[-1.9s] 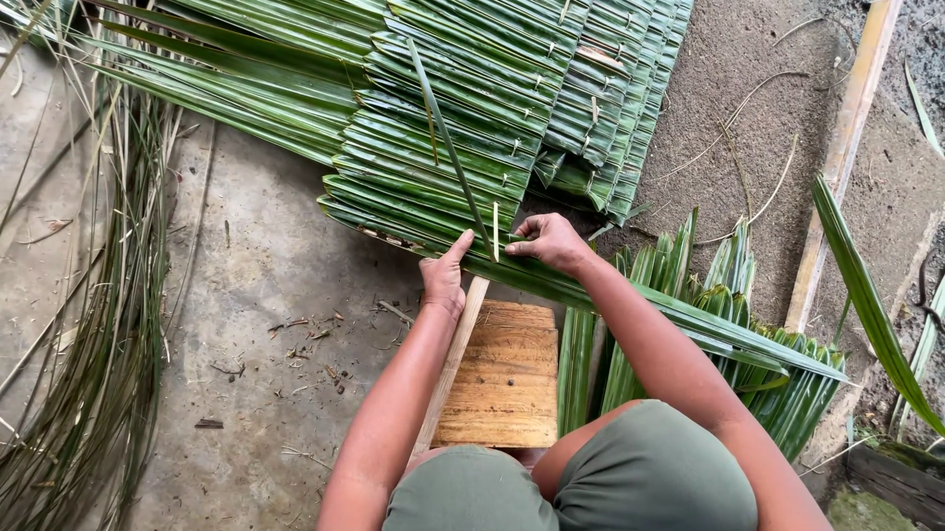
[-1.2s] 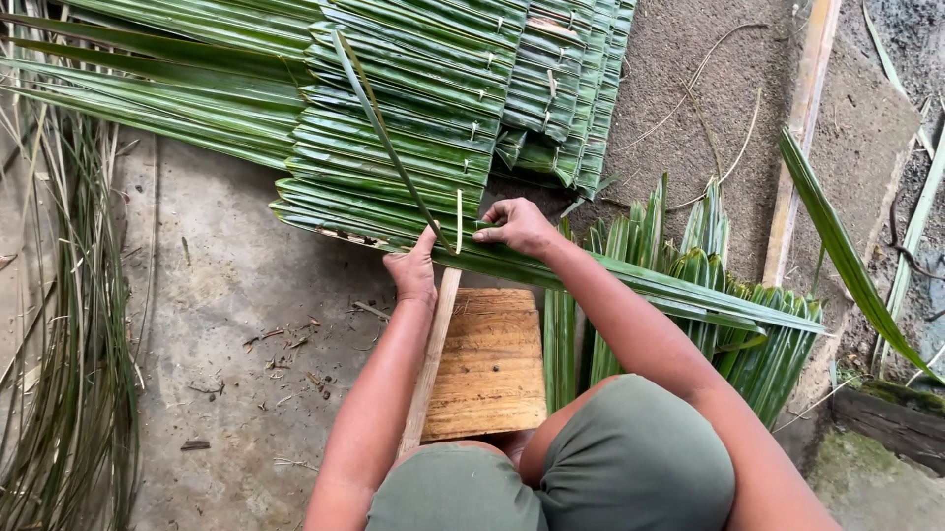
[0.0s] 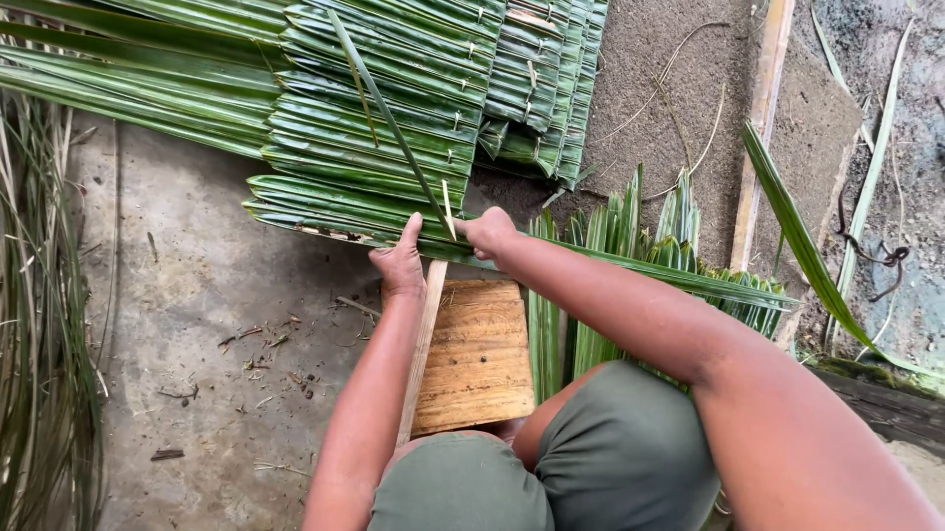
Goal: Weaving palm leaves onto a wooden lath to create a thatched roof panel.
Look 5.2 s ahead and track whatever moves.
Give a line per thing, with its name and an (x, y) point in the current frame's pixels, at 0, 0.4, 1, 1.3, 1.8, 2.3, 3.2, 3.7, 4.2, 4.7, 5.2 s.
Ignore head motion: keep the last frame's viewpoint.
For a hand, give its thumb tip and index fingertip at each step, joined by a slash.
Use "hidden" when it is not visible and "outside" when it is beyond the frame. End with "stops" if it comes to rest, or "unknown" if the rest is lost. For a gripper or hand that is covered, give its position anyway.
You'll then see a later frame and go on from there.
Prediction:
palm thatch panel on wooden lath: (376, 118) (378, 126) (377, 121) (381, 108) (388, 95) (390, 110) (389, 105) stops
long green palm leaf: (569, 258) (558, 248) (540, 209) (525, 213) (210, 190) (210, 193) (225, 197) (237, 199) (231, 200) (234, 204) (248, 192)
left hand: (422, 216)/(400, 214) (422, 217)/(402, 216) (422, 227)/(408, 239) (375, 228)/(393, 216) (232, 188)/(135, 188) (385, 226)/(383, 230) (424, 209)/(410, 220) (422, 215)/(409, 224) (415, 222)/(401, 234) (422, 211)/(417, 233) (431, 199)/(422, 218)
right hand: (449, 223)/(469, 236) (444, 218)/(450, 230) (432, 223)/(439, 222) (434, 225)/(440, 225) (432, 225)/(441, 224) (432, 223)/(441, 222) (432, 206)/(433, 205) (461, 206)/(462, 199) (474, 208)/(473, 204) (454, 243)/(448, 257) (457, 237)/(450, 252)

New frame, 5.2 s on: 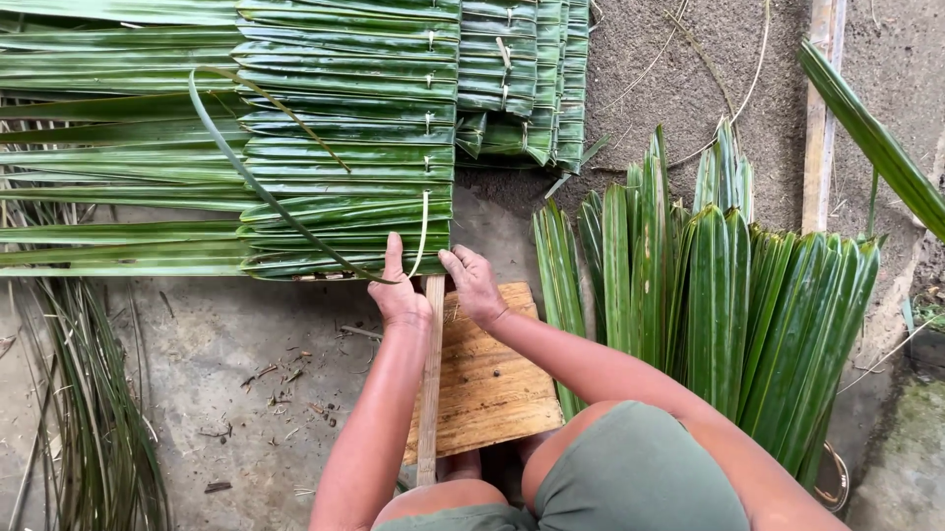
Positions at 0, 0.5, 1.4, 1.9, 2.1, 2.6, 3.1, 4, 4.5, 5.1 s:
long green palm leaf: (219, 249) (226, 250) (237, 251) (242, 252) (241, 253) (240, 249) (236, 251) (234, 254) (236, 248) (222, 250)
left hand: (396, 223)/(397, 241) (396, 219)/(395, 232) (403, 216)/(406, 237) (402, 219)/(404, 234) (403, 219)/(399, 232) (400, 222)/(391, 237) (396, 223)/(388, 235) (403, 208)/(398, 225) (395, 217)/(378, 229) (401, 212)/(384, 225)
right hand: (445, 249)/(441, 266) (455, 224)/(435, 224) (450, 228)/(436, 227) (452, 224)/(434, 227) (453, 223)/(434, 225) (460, 234)/(453, 221) (446, 227)/(432, 219) (451, 225)/(447, 232) (460, 218)/(454, 225) (406, 205)/(418, 198)

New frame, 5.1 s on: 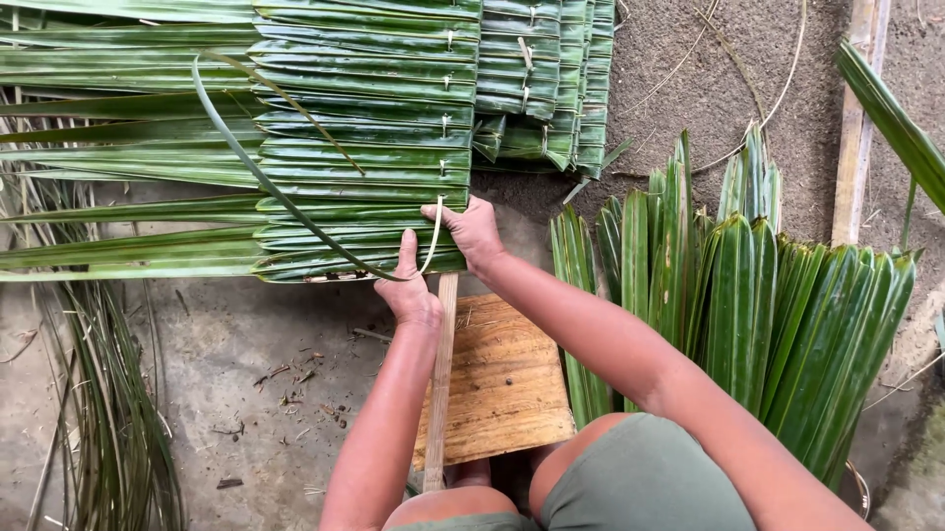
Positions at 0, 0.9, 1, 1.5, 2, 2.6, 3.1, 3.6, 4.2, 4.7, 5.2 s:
palm thatch panel on wooden lath: (366, 133) (353, 130) (353, 127) (349, 129) (350, 131) (329, 137) (331, 148) (336, 142) (340, 143) stops
long green palm leaf: (233, 251) (221, 222) (221, 221) (212, 220) (215, 221) (186, 227) (196, 228) (204, 226) stops
thin stitching strip: (251, 167) (251, 167) (251, 167) (251, 167) (251, 167) (308, 163) (438, 153) (450, 185) (459, 272) (416, 304) (380, 175)
left hand: (414, 216)/(396, 228) (387, 211)/(392, 218) (387, 214)/(403, 219) (402, 203)/(392, 220) (413, 208)/(406, 219) (396, 205)/(391, 223) (390, 217)/(380, 243) (402, 211)/(394, 225) (401, 218)/(392, 230) (405, 218)/(401, 228) (400, 225)/(405, 245)
right hand: (419, 206)/(432, 200) (418, 213)/(426, 206) (419, 212)/(427, 205) (437, 212)/(436, 215) (417, 208)/(424, 204) (334, 169)/(334, 155) (322, 126)/(325, 124) (410, 213)/(411, 210) (411, 218)/(414, 215) (418, 219)/(419, 216) (462, 194)/(460, 192)

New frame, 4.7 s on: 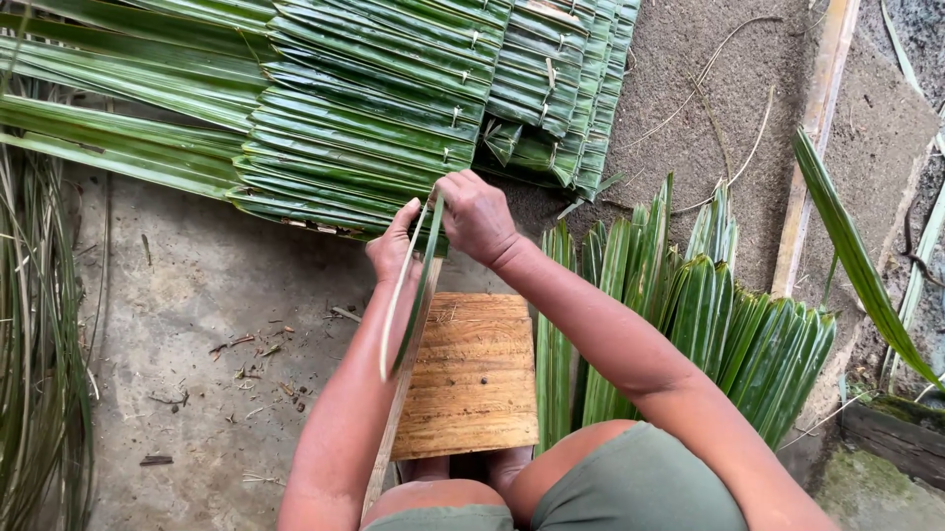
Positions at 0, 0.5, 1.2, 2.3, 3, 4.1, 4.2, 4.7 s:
palm thatch panel on wooden lath: (375, 112) (378, 113) (376, 110) (378, 119) (375, 118) (367, 96) stops
long green palm leaf: (219, 165) (224, 168) (222, 165) (234, 165) (227, 165) (195, 171) (196, 174) (195, 182)
thin stitching strip: (421, 288) (406, 156) (285, 271) (328, 295) (334, 298) (410, 271) (398, 317) (448, 170)
left hand: (418, 204)/(410, 214) (418, 208)/(414, 230) (408, 201)/(395, 218) (438, 189)/(393, 219) (428, 203)/(384, 227) (423, 208)/(413, 220) (415, 213)/(399, 222) (384, 201)/(376, 216)
right hand: (439, 205)/(442, 201) (485, 188)/(483, 187) (427, 236)/(429, 242) (421, 217)/(431, 225) (425, 217)/(431, 224) (421, 294)/(418, 294) (422, 353)/(412, 346) (432, 74)/(409, 59)

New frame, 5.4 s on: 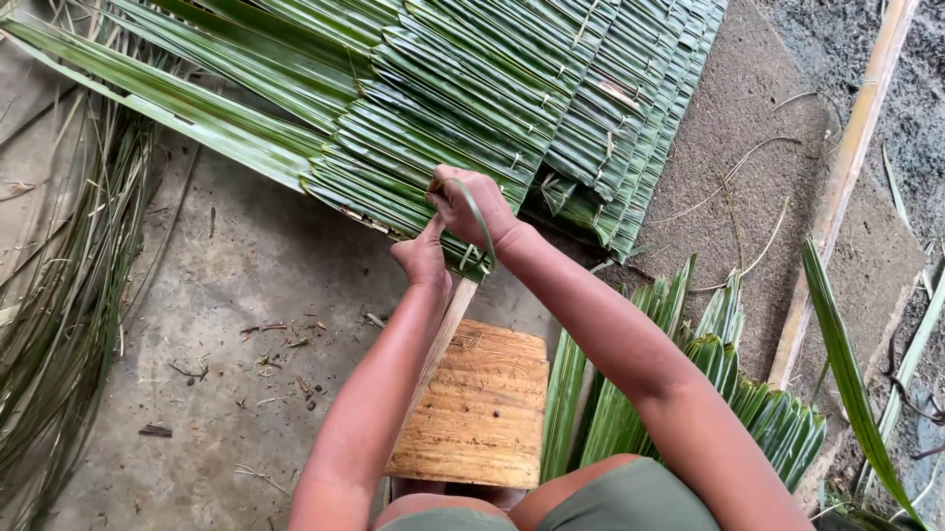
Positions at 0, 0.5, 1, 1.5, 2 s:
palm thatch panel on wooden lath: (446, 121) (456, 123) (466, 131) stops
long green palm leaf: (288, 156) (291, 157) (311, 155) (309, 159) (320, 158)
thin stitching strip: (478, 218) (464, 208) (490, 220) (477, 283) (488, 304)
left hand: (445, 211)/(431, 224) (455, 190)/(442, 208) (484, 222)/(458, 221) (465, 241)/(444, 242) (471, 224)/(445, 220)
right hand: (429, 198)/(435, 191) (424, 201)/(434, 194) (488, 263)/(497, 248) (483, 330)/(477, 321) (442, 341)/(458, 382)

